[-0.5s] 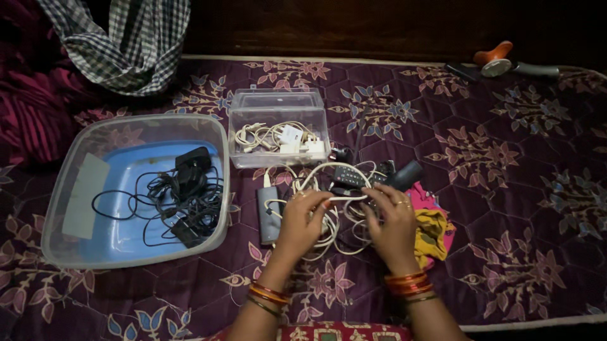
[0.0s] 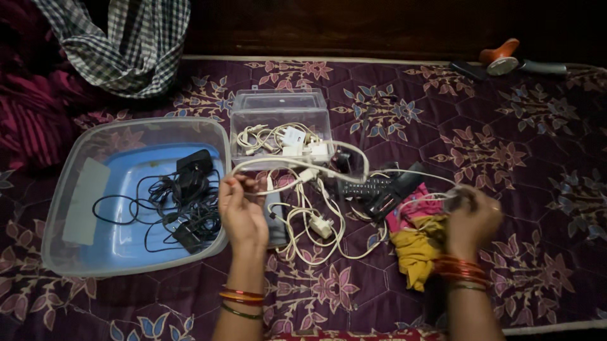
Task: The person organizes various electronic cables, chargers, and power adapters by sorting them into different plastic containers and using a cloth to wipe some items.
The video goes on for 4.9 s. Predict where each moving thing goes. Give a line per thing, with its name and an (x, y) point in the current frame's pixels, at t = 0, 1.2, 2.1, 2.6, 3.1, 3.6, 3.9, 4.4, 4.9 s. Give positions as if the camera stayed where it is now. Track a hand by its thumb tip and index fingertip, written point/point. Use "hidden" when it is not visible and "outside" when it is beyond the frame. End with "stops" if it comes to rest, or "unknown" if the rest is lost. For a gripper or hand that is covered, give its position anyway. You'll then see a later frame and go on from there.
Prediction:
thick white cable: (299, 164) (410, 128) (258, 138) (297, 162) (334, 181) (370, 174) (409, 179) (372, 157) (387, 197)
yellow and pink cloth: (417, 237) (417, 237) (417, 237) (417, 237) (530, 198) (382, 216) (411, 210) (363, 215) (406, 214)
thin white cable: (422, 178) (413, 187) (413, 187) (413, 187) (413, 187) (413, 187) (413, 187) (413, 187) hidden
left hand: (231, 180)/(237, 178) (363, 226)/(361, 196) (242, 175)/(252, 177) (296, 180)/(305, 184) (332, 199)/(321, 171) (366, 235)/(336, 177) (355, 235)/(349, 207) (341, 209)/(345, 201) (320, 209)/(315, 207)
right hand: (466, 200)/(464, 191) (442, 203)/(419, 211) (394, 216)/(377, 191) (452, 201)/(465, 182) (563, 201)/(574, 183) (386, 201)/(377, 194) (430, 188)/(411, 180) (366, 206)/(353, 204) (435, 185)/(420, 178)

